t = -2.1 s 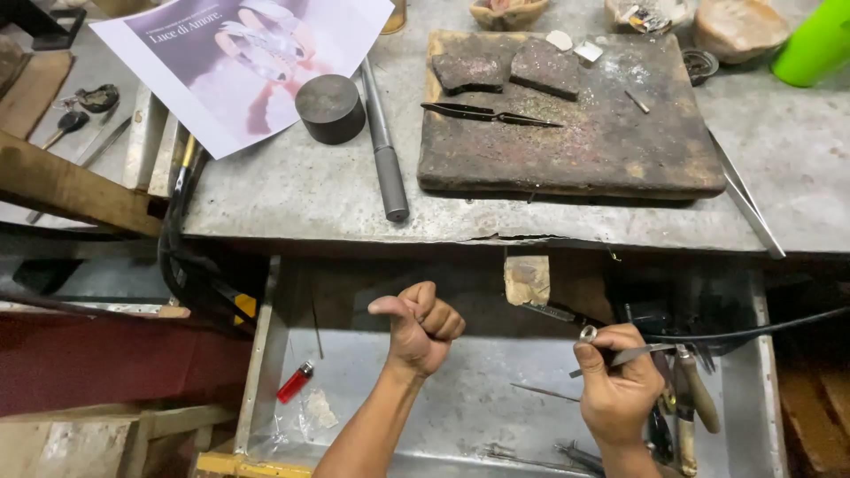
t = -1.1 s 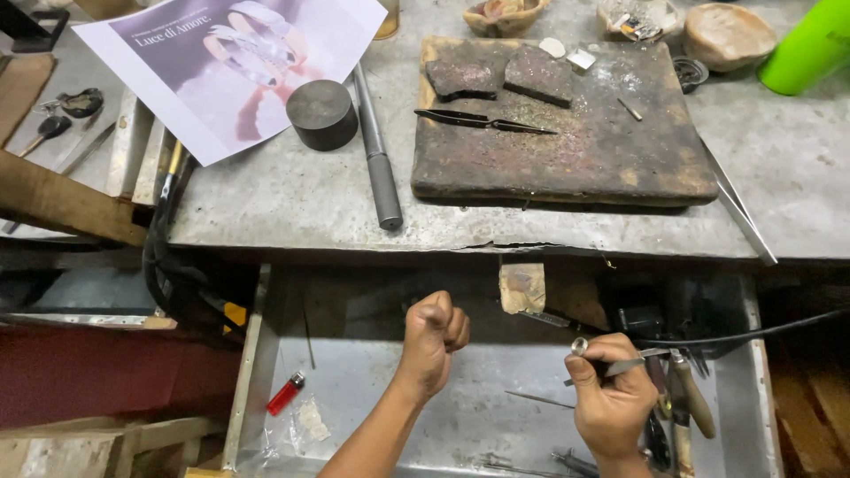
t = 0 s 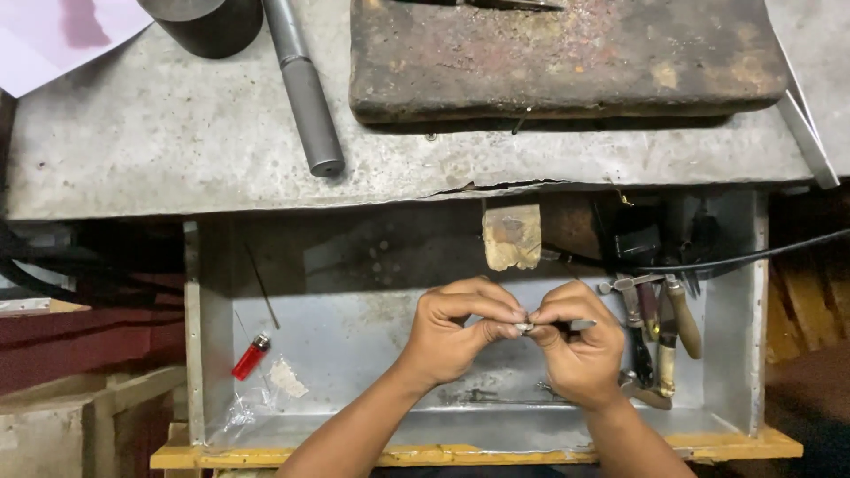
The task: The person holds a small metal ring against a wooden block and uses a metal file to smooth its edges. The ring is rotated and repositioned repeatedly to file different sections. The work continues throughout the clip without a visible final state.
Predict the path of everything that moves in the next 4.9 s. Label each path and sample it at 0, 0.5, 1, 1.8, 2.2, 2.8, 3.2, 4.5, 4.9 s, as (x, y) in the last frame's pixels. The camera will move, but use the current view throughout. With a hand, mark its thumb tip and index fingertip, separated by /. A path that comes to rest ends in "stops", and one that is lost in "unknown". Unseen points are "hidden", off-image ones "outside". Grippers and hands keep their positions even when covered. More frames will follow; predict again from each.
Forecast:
small silver ring: (525, 325) (526, 326) (516, 304) (553, 287) (534, 278) (531, 269) (545, 281) (538, 269) (544, 281)
flat metal file: (574, 324) (577, 325) (541, 308) (582, 312) (636, 342) stops
thin dark needle file: hidden hidden (576, 279) (576, 279) (552, 301) (516, 257) hidden (546, 229) (553, 229)
left hand: (523, 332)/(519, 323) (524, 334)/(521, 324) (519, 321)/(515, 306) (550, 305)/(552, 295) (531, 295)/(530, 285) (525, 279)/(523, 276) (519, 273)/(520, 271) (535, 282)/(532, 274) (532, 294)/(530, 278)
right hand: (532, 326)/(533, 319) (534, 323)/(536, 316) (557, 322)/(552, 313) (604, 314)/(606, 306) (571, 327)/(578, 318) (554, 311)/(561, 304) (546, 305)/(543, 296) (565, 293)/(571, 285) (581, 279)/(571, 271)

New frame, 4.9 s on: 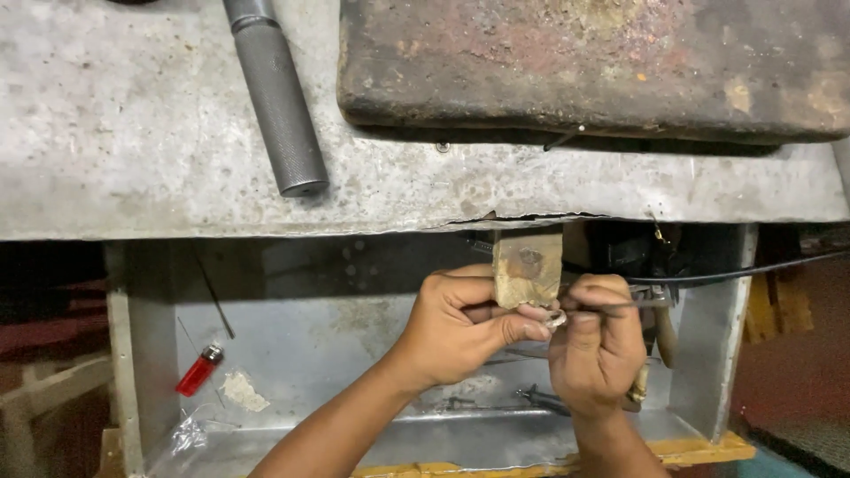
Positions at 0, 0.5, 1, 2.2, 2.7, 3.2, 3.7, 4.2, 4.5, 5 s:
small silver ring: (555, 319) (546, 314) (541, 312) (540, 312) (559, 326) (561, 335) (570, 329) (567, 330) (548, 319) (538, 317)
flat metal file: (630, 364) (630, 364) (630, 364) (630, 364) (630, 364) (630, 364) (630, 364) (630, 364) (630, 364) (558, 357)
thin dark needle file: (614, 307) (579, 323) hidden hidden (649, 344) (655, 401) (649, 376) (644, 355) (546, 345) (541, 349)
left hand: (542, 334)/(538, 313) (547, 335)/(540, 316) (551, 323)/(544, 321) (554, 328)/(544, 319) (568, 328)/(564, 326) (567, 332)/(570, 327) (583, 360)/(573, 309) (572, 348)/(564, 330) (543, 335)/(543, 325) (528, 321)/(543, 299)
right hand: (589, 310)/(577, 297) (562, 327)/(561, 323) (539, 323)/(540, 319) (536, 316)/(539, 318) (562, 319)/(569, 312) (555, 338)/(566, 341) (564, 339)/(570, 340) (593, 326)/(572, 315) (544, 344)/(536, 325) (586, 368)/(584, 350)

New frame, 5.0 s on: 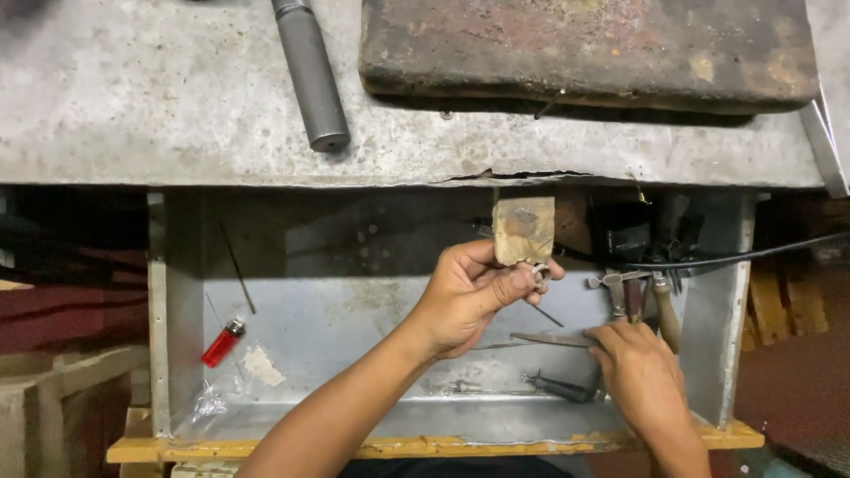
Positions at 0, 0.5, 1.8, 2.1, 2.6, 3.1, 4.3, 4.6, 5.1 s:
flat metal file: (564, 340) (598, 333) (554, 300) (592, 289) (554, 303) (556, 304) (564, 294) (552, 285) (555, 295)
right hand: (593, 353)/(590, 336) (591, 371)/(617, 350) (563, 347)/(575, 336) (591, 346)/(611, 327) (561, 353)/(574, 344) (562, 354)/(577, 340) (566, 348)/(585, 333) (559, 332)/(573, 326) (561, 343)/(575, 334)

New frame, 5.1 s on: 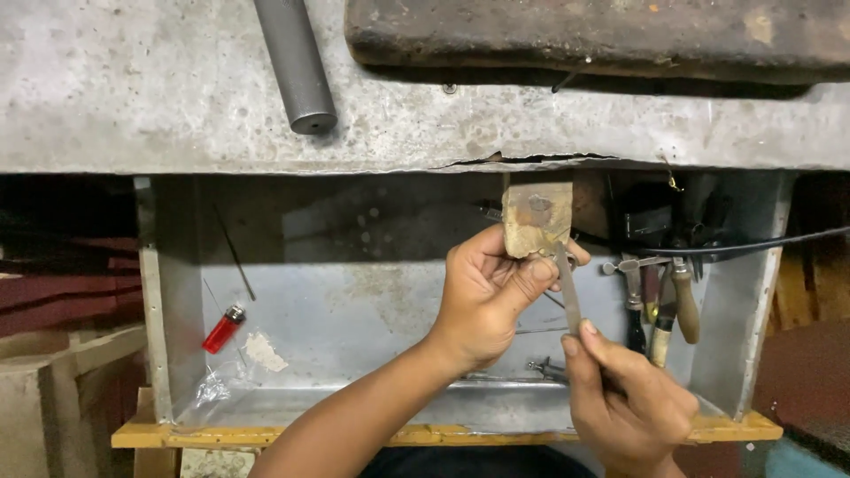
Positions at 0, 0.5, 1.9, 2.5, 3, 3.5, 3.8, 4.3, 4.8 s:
flat metal file: (568, 292) (570, 286) (620, 290) (623, 261) (577, 278) stops
left hand: (555, 264)/(565, 247) (557, 264)/(566, 245) (558, 263)/(564, 240) (565, 266)/(560, 269) stops
right hand: (573, 340)/(589, 331) (574, 334)/(591, 330) (607, 334)/(623, 318) (613, 295)/(642, 276) (576, 289)/(579, 282) (572, 273)/(583, 271) stops

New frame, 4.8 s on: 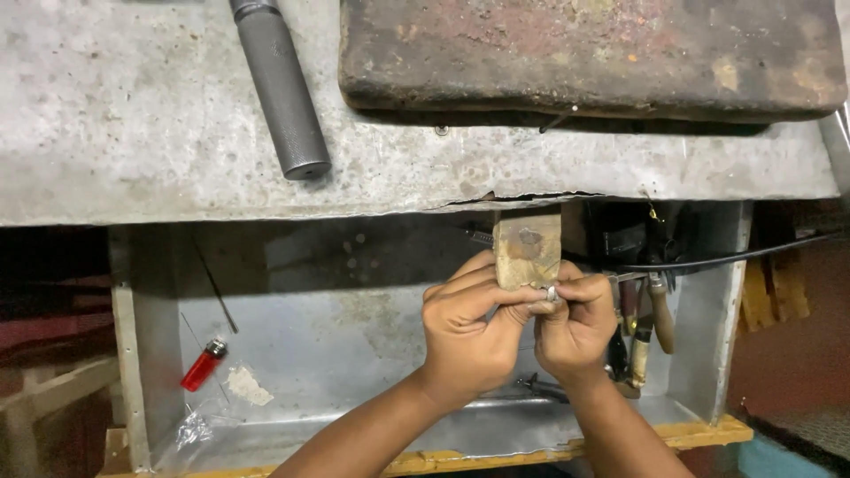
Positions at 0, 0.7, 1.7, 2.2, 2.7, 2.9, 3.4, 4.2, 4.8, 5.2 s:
flat metal file: (558, 301) hidden hidden hidden (581, 296) (571, 314) (547, 325) (543, 303) (546, 315) (547, 316)
left hand: (545, 289)/(547, 297) (543, 290)/(545, 296) (549, 290)/(545, 298) (549, 288)/(546, 299) (545, 297)/(535, 301) (539, 305)/(540, 289) (533, 302)/(540, 280) stops
right hand: (551, 299)/(561, 300) (553, 299)/(561, 300) (565, 301)/(560, 301) (563, 300)/(559, 299) (588, 301)/(593, 299) (566, 333)/(592, 320) (548, 350)/(560, 337) (545, 331)/(552, 318) (548, 345)/(555, 332) (548, 341)/(556, 332)

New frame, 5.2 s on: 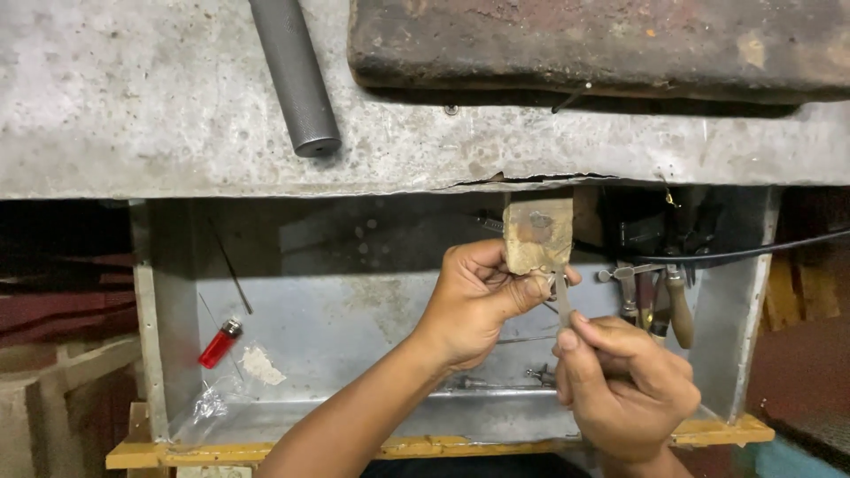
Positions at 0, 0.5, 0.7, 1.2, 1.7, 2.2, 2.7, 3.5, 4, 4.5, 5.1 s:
flat metal file: (563, 301) (582, 268) (606, 284) (617, 314) (611, 311) (650, 289) (538, 367) (575, 296) (572, 290) (562, 319) (566, 311)
left hand: (551, 283)/(559, 266) (555, 286)/(558, 262) (560, 292)/(556, 272) (563, 291)/(543, 281) (568, 293)/(568, 276) (573, 297)/(563, 281) (554, 303)/(553, 283) (553, 292)/(550, 277) (552, 287)/(559, 264) (548, 279)/(560, 272) (548, 277)/(562, 266)
right hand: (564, 327)/(572, 317) (585, 297)/(593, 287) (583, 306)/(610, 289) (574, 298)/(576, 291) (572, 303)/(568, 298) (631, 292)/(603, 279) (522, 366)/(500, 373) (577, 335)/(592, 308) (572, 336)/(583, 311) (569, 372)/(584, 348) (574, 366)/(587, 343)

